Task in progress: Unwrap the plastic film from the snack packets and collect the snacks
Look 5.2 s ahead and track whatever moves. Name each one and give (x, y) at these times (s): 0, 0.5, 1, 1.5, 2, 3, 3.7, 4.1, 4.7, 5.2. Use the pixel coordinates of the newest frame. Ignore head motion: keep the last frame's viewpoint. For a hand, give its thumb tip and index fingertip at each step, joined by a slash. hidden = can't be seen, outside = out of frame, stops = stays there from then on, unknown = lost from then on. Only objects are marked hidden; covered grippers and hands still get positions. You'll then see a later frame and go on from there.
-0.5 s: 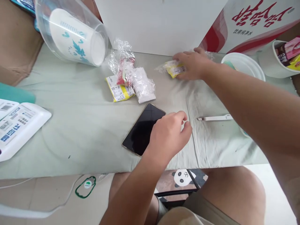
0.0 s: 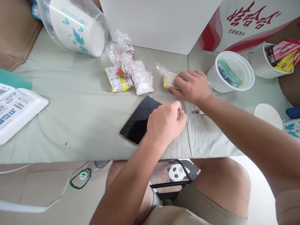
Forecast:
yellow snack packet: (171, 81) (176, 93) (197, 126) (197, 126) (195, 122) (191, 113) (189, 106) (177, 92) (194, 112) (181, 100)
clear plastic film: (165, 76) (182, 81) (192, 136) (193, 141) (193, 139) (193, 112) (190, 107) (181, 93) (194, 113) (184, 117)
white craft knife: (200, 112) (200, 112) (200, 112) (200, 112) (200, 112) (209, 111) (200, 114) (191, 119) (212, 110) (212, 110)
left hand: (179, 113)/(179, 118) (192, 103)/(184, 105) (196, 125)/(196, 114) (198, 111)/(196, 113) (196, 117)/(197, 113) (196, 108)/(189, 107) (196, 105)/(186, 100) (183, 88)/(168, 81) (200, 105)/(188, 102) (181, 91)/(174, 95)
right hand: (171, 87)/(175, 85) (182, 118)/(180, 107) (206, 118)/(203, 108) (204, 126)/(197, 119) (187, 135)/(184, 135) (210, 113)/(205, 108) (206, 116)/(197, 119) (191, 122)/(193, 125) (207, 115)/(207, 105) (207, 134)/(205, 138)

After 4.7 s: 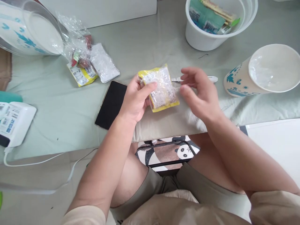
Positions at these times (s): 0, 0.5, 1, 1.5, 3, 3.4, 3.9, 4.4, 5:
yellow snack packet: (159, 89) (143, 77) (167, 102) (161, 89) outside outside stops
clear plastic film: (161, 89) (150, 96) (162, 110) (167, 103) (154, 94) (156, 104) (157, 99) (156, 89) (145, 81)
left hand: (158, 77)/(151, 78) (135, 66)/(131, 73) (173, 89)/(162, 87) (155, 72)/(148, 77) (130, 66)/(134, 75) (134, 60)/(139, 81) (127, 54)/(136, 77) (125, 66)/(134, 76) (102, 61)/(116, 72)
right hand: (178, 88)/(177, 75) (173, 110)/(175, 115) (183, 81)/(179, 79) (179, 88)/(185, 70) outside (185, 87)/(181, 80) (186, 93)/(179, 84) (174, 102)/(182, 74) (177, 99)/(182, 75)

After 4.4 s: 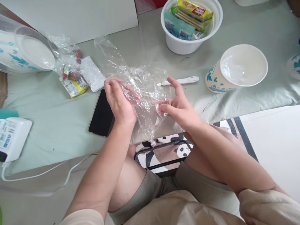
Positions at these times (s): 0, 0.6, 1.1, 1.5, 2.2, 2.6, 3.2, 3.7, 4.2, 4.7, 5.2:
clear plastic film: (141, 94) (129, 87) (139, 96) (145, 93) (140, 102) (137, 107) (149, 105) (148, 93) (149, 102) (137, 116) (140, 118)
black smartphone: (102, 114) (102, 114) (102, 114) (106, 101) (104, 106) (103, 107) (99, 116) stops
left hand: (109, 76)/(118, 84) (87, 74)/(102, 83) (107, 68)/(117, 80) (113, 99)/(101, 86) (111, 119)/(94, 100) (111, 121)/(90, 100) (130, 104)/(128, 101) (119, 98)/(114, 95) (111, 97)/(106, 97) (97, 87)/(100, 96) (112, 112)/(102, 92)
right hand: (158, 104)/(165, 78) (162, 101)/(164, 79) (163, 96)/(165, 76) (170, 98)/(165, 90) (165, 101)/(157, 95) (161, 103)/(154, 97) (169, 104)/(160, 92) (175, 92)/(180, 76) (183, 98)/(179, 99) (166, 112)/(168, 123) (173, 118)/(176, 124)

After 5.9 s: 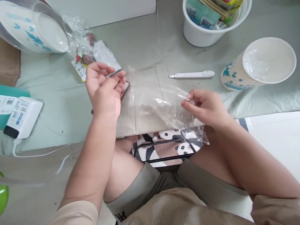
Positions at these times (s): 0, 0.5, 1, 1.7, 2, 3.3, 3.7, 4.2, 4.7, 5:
clear plastic film: (164, 105) (166, 97) (169, 109) (164, 109) (166, 103) (173, 106) (167, 106) (168, 104) (172, 100) (169, 114)
left hand: (126, 80)/(110, 70) (152, 83)/(159, 92) (158, 109)/(162, 96) (167, 106)/(161, 89) (140, 79)/(145, 85) (147, 93)/(155, 98) (162, 107)/(155, 81) (164, 100)/(157, 98) (149, 89)/(150, 97) (157, 112)/(154, 98)
right hand: (179, 103)/(188, 107) (171, 104)/(179, 107) (179, 94)/(180, 92) (171, 110)/(173, 104) (179, 95)/(183, 89) (191, 85)/(187, 82) (177, 101)/(181, 80) (176, 99)/(184, 76) (196, 84)/(193, 89) (175, 104)/(176, 93)

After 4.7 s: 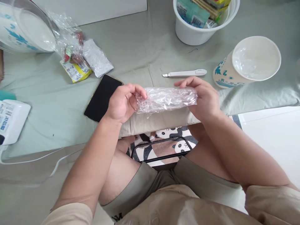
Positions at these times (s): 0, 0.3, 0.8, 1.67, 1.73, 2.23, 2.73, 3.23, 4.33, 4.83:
clear plastic film: (165, 100) (162, 114) (160, 111) (174, 80) (175, 77) (257, 50) (261, 55) (266, 60) hidden hidden
left hand: (141, 89)/(143, 97) (150, 112)/(147, 98) (163, 114)/(162, 101) (169, 88)/(156, 76) (176, 86)/(161, 77) (253, 52)/(254, 44) unknown
right hand: (188, 83)/(186, 88) (168, 104)/(169, 92) (158, 116)/(159, 113) (176, 83)/(179, 71) (178, 80)/(181, 67) outside outside outside (133, 91)/(135, 85) (106, 72)/(98, 45)

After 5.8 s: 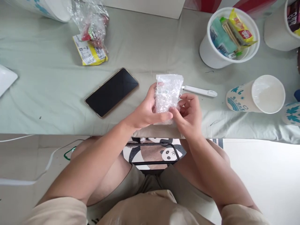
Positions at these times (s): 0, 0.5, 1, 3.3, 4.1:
white craft knife: (198, 91) (196, 93) (167, 107) (199, 97) hidden
film-wrapped white snack packet: (167, 97) (159, 96) (157, 93) (160, 92) (171, 105)
left hand: (172, 106)/(167, 86) (161, 104)/(158, 93) (160, 102)/(158, 100) (155, 89)/(152, 72) (168, 102)/(162, 101)
right hand: (168, 108)/(177, 99) (195, 95)/(195, 92) (163, 107)/(163, 112) (167, 130)/(165, 129) (207, 87)/(204, 88)

